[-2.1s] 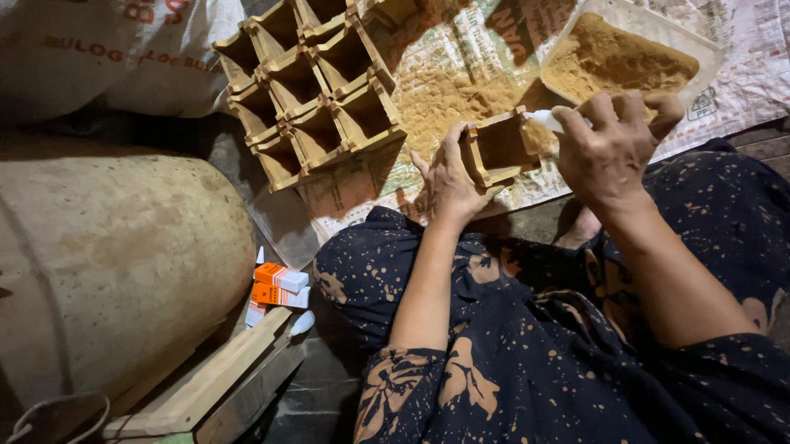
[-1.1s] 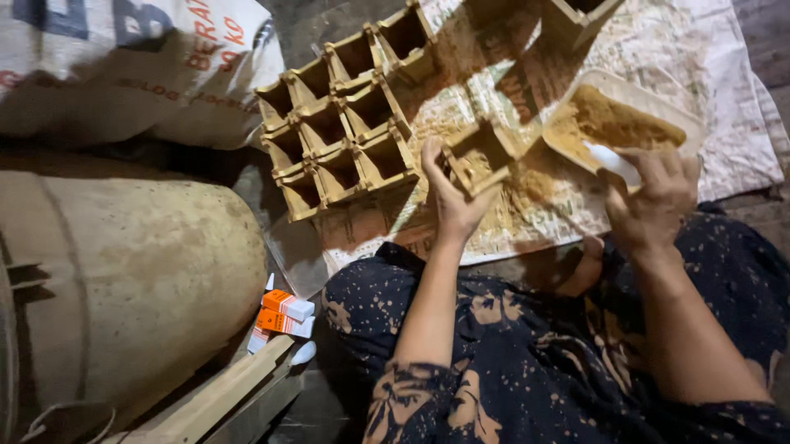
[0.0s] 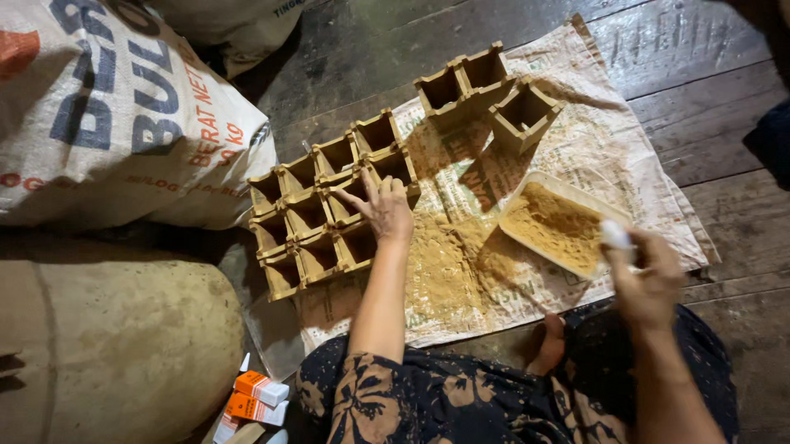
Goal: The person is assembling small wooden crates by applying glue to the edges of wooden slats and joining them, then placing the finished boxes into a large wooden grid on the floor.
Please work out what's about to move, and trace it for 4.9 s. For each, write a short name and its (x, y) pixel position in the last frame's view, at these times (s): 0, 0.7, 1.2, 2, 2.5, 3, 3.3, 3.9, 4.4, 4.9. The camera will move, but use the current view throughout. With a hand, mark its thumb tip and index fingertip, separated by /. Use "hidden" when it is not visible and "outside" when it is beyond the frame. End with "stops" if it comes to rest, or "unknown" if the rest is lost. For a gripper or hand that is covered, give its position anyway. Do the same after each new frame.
small white glue bottle: (616, 237) (763, 290) (757, 288) (746, 292) (746, 292) (746, 292) (746, 292) hidden hidden hidden
small tapered wooden box: (523, 118) (532, 109) (471, 171) (355, 288) (379, 293) (406, 291) (420, 286) (440, 267) (451, 266) (453, 263)
left hand: (397, 183)/(379, 186) (550, 120)/(542, 121) (480, 198)/(449, 189) (335, 310)/(323, 296) (363, 311)/(353, 305) (384, 316)/(374, 295) (403, 317)/(388, 296) (421, 280)/(416, 265) (430, 282)/(425, 265) (434, 284)/(427, 266)
right hand: (605, 244)/(622, 234) (750, 291)/(767, 287) (737, 290)/outside (415, 353)/(403, 315) (423, 290)/(413, 250) (457, 283)/(438, 249) (471, 259)/(464, 242) (482, 268)/(480, 262) (453, 277)/(458, 259) (447, 278)/(460, 263)

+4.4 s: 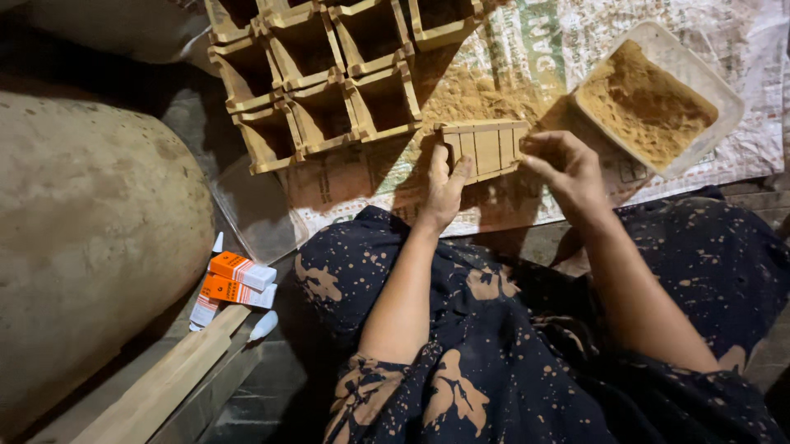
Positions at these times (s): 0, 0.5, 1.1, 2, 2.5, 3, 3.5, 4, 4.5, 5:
small tapered wooden box: (483, 149) (484, 146) (473, 143) (476, 141) (470, 141) (468, 156) (472, 143) stops
left hand: (461, 167)/(453, 146) (463, 170)/(454, 147) (455, 166)/(441, 144) (432, 154)/(432, 130) (442, 149)/(430, 128) (433, 162)/(424, 144) (438, 148)/(430, 137) (445, 155)/(437, 138) (440, 153)/(435, 135) (439, 150)/(434, 138)
right hand: (515, 164)/(525, 141) (505, 164)/(522, 147) (502, 176)/(492, 150) (534, 144)/(539, 149) (480, 181)/(485, 161) (514, 142)/(512, 113) (533, 140)/(538, 141) (482, 180)/(493, 152) (489, 178)/(499, 153) (483, 183)/(488, 162)

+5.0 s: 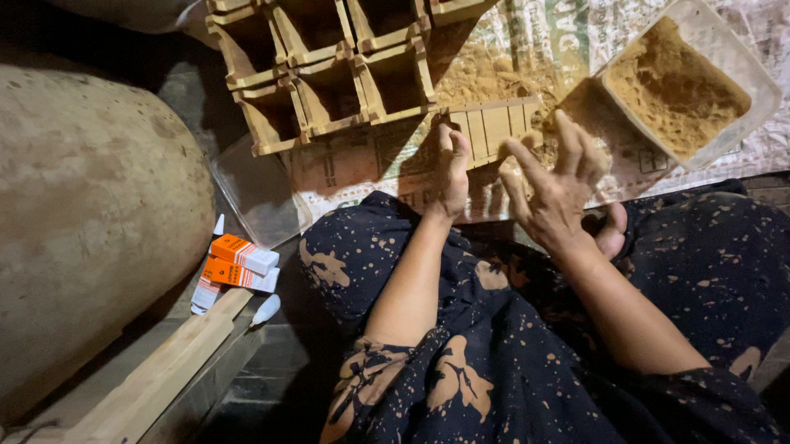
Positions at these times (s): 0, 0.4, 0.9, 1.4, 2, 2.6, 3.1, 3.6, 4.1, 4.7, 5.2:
small tapered wooden box: (492, 131) (483, 124) (482, 124) (501, 115) (506, 113) (504, 114) (501, 114) (517, 113) (517, 113) (514, 114) (509, 120)
left hand: (454, 138)/(447, 123) (441, 135)/(435, 123) (451, 134)/(442, 121) (476, 107)/(468, 101) (465, 118)/(476, 113) (464, 127)/(465, 109) (460, 124)/(466, 107) (460, 120)/(471, 123) (467, 121)/(473, 99) (466, 114)/(477, 95) (461, 137)/(473, 115)
right hand: (500, 174)/(505, 152) (554, 151)/(560, 141) (568, 148)/(571, 143) (577, 144)/(581, 149) (507, 143)/(513, 132) (488, 170)/(495, 143) (480, 175)/(490, 142) (655, 99)/(662, 90) (580, 117)/(568, 136) (490, 164)/(480, 150) (508, 161)/(515, 141)

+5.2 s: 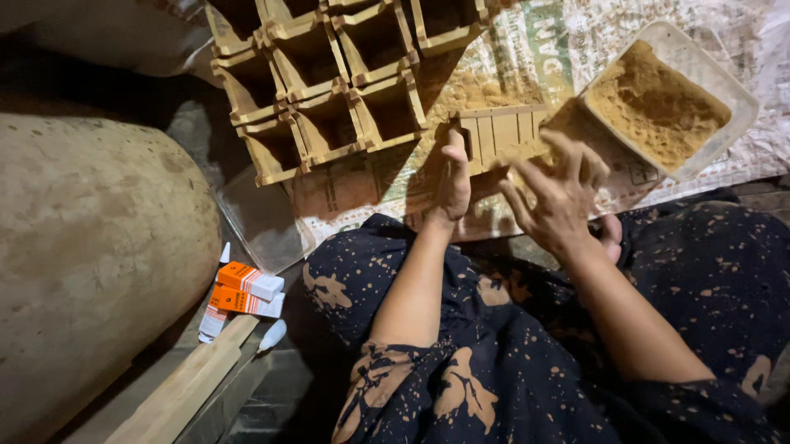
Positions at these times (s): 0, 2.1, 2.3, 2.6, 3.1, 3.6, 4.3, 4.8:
left hand: (455, 155)/(465, 134) (448, 157)/(448, 134) (451, 147)/(453, 129) (452, 139)/(463, 116) (446, 148)/(452, 131) (450, 155)/(458, 135) stops
right hand: (499, 178)/(504, 159) (491, 177)/(493, 155) (501, 163)/(521, 100) (479, 149)/(499, 99) (638, 124)/(640, 121) (537, 157)/(552, 147) (548, 147)/(560, 132) (574, 177)/(554, 153)

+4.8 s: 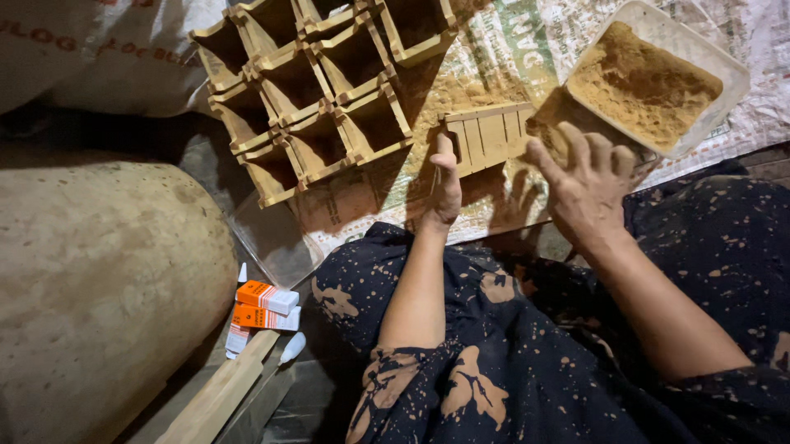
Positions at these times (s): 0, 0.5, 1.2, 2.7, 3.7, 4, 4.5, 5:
left hand: (444, 159)/(449, 136) (435, 161)/(438, 136) (436, 155)/(444, 132) (436, 150)/(443, 134) (447, 157)/(453, 134) (447, 161)/(450, 140) (438, 165)/(453, 140) (418, 168)/(416, 141)
right hand: (561, 170)/(537, 148) (539, 165)/(513, 155) (613, 106)/(618, 96) (620, 89)/(631, 84) (479, 144)/(487, 137) (472, 146)/(485, 131) outside outside

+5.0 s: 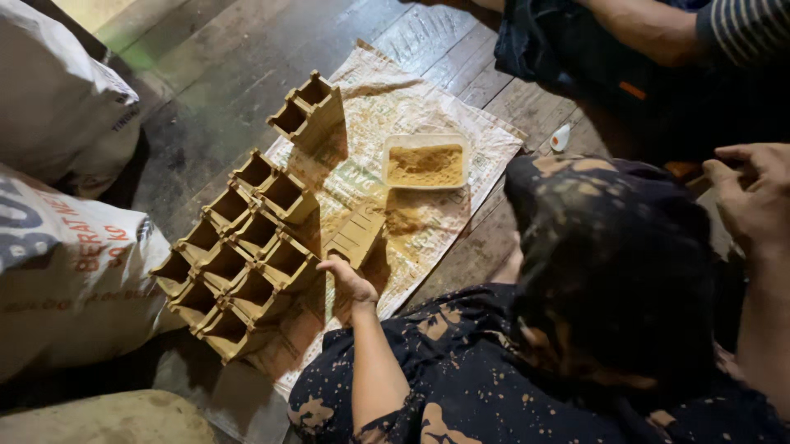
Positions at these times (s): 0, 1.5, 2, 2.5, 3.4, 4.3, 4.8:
small white glue bottle: (560, 138) (560, 138) (549, 143) (551, 134) (543, 129) (407, 204) (405, 211)
small tapered wooden box: (354, 237) (333, 272) (335, 272) (344, 258) (352, 251) (368, 258) (379, 242)
left hand: (323, 269)/(321, 259) (307, 318)/(304, 294) (320, 312)/(313, 294) (312, 295)/(322, 270) (322, 292)/(330, 274) (357, 292)/(342, 275) (357, 268)/(356, 258)
right hand: (710, 159)/(718, 151) (735, 91)/(765, 64) (533, 164)/(547, 131) (546, 143)/(551, 134) (547, 141)/(539, 139) (406, 217)/(404, 200) (412, 222)/(409, 205)

